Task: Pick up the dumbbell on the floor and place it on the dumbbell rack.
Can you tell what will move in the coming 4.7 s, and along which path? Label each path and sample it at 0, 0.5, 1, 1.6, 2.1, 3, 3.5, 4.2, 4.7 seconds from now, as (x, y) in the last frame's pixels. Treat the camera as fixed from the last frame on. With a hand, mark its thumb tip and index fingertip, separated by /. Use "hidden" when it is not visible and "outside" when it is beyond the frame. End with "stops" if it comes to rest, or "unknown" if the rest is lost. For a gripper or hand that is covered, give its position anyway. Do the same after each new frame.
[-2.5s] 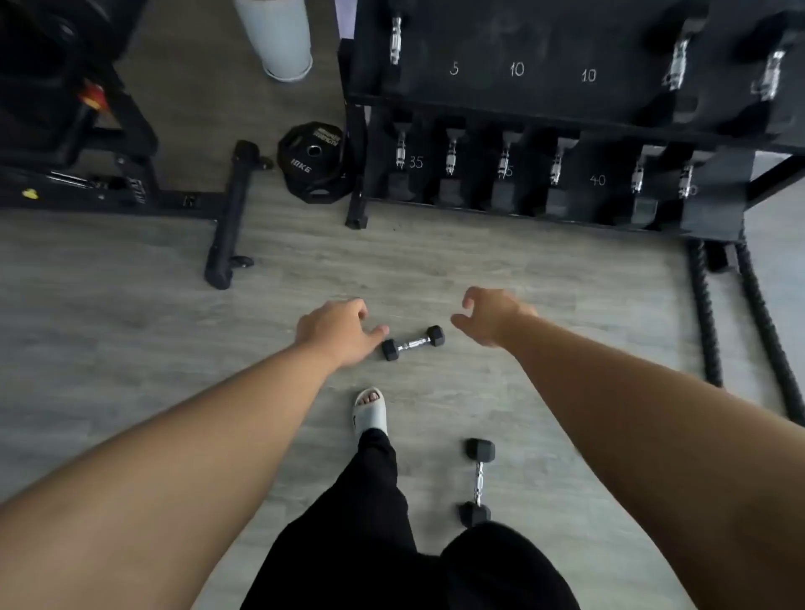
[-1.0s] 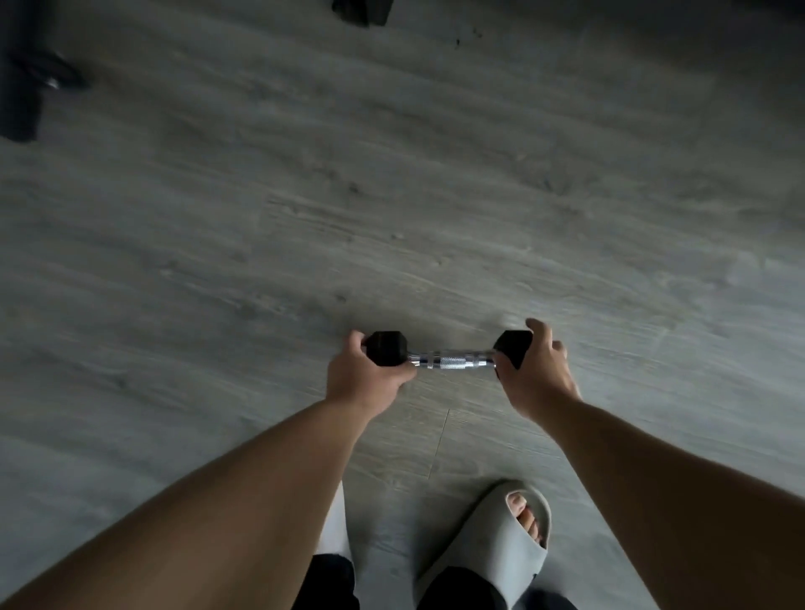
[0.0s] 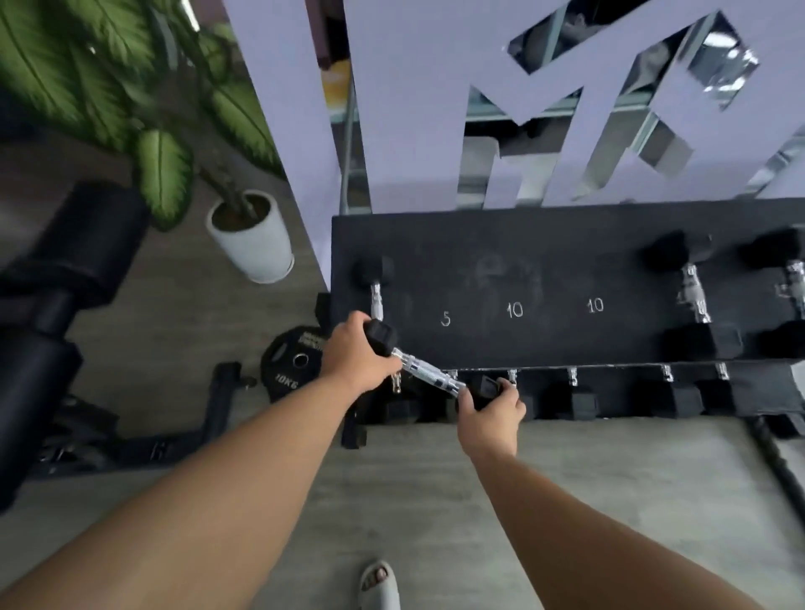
small black hex dumbbell: (429, 372) (447, 307) (441, 308) (442, 315) stops
medium black hex dumbbell: (376, 302) (376, 302) (376, 302) (376, 302) (376, 302) (378, 309) (431, 272) (573, 285) (609, 305)
left hand: (401, 358)/(375, 324) (431, 284)/(436, 249) (431, 280)/(445, 256) (411, 261)/(416, 242) (397, 275)/(404, 257) (371, 289)/(394, 261) (422, 251)/(450, 218) (567, 264)/(584, 234) (603, 281)/(621, 254)
right hand: (462, 384)/(498, 380) (459, 334)/(484, 350) (440, 332)/(462, 350) (441, 329)/(461, 347) (419, 341)/(440, 353) (382, 334)/(404, 357) (436, 300)/(458, 322) (580, 310)/(599, 332) (615, 332)/(635, 355)

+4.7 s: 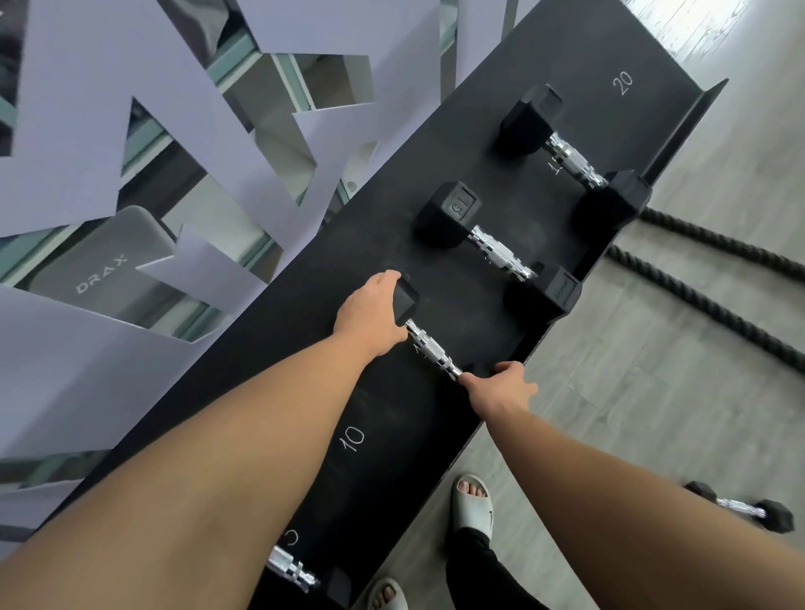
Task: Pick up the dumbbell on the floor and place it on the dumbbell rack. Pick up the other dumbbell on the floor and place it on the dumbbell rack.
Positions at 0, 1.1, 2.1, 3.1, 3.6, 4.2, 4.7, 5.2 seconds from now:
left hand: (405, 332)/(395, 278) (230, 601)/(219, 488) unknown
right hand: (463, 374)/(498, 372) outside/(584, 586) unknown

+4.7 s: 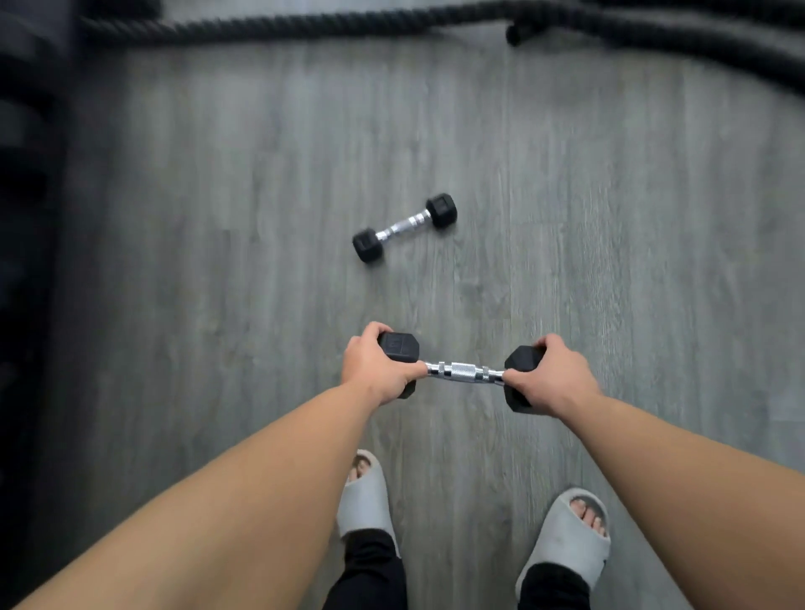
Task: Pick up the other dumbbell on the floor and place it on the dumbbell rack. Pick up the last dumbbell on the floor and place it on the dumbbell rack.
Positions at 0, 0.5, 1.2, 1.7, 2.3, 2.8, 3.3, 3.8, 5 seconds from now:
medium black hex dumbbell: (463, 372) outside hidden hidden outside outside outside stops
left hand: (423, 365)/(394, 338) outside unknown
right hand: (500, 370)/(532, 349) outside/(129, 65) unknown

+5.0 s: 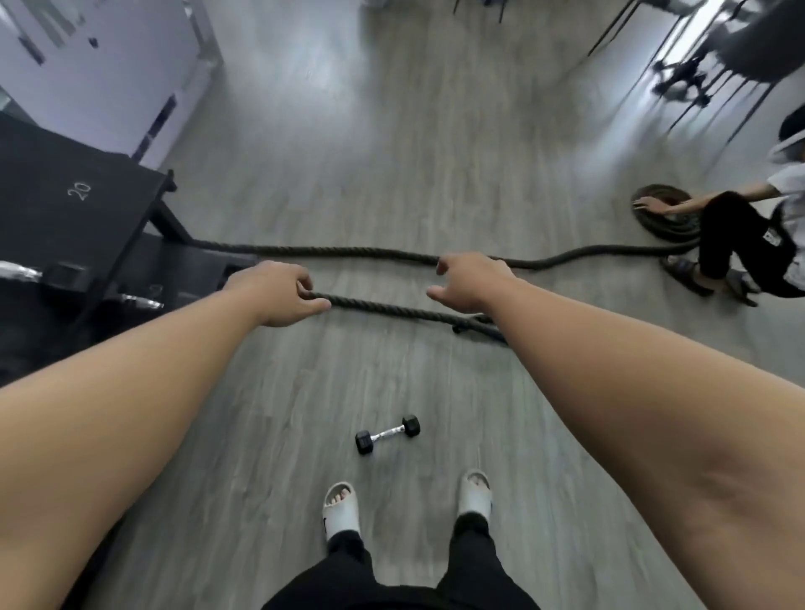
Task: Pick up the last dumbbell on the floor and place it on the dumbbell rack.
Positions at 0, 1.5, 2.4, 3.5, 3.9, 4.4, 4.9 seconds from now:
small black hex dumbbell: (387, 433) (386, 433) (273, 333) outside outside outside outside
left hand: (337, 304)/(313, 293) (375, 439)/(363, 435) (248, 339)/(219, 328) outside outside outside outside
right hand: (429, 289)/(440, 274) (400, 423)/(405, 420) (302, 319)/(312, 321) outside outside outside outside

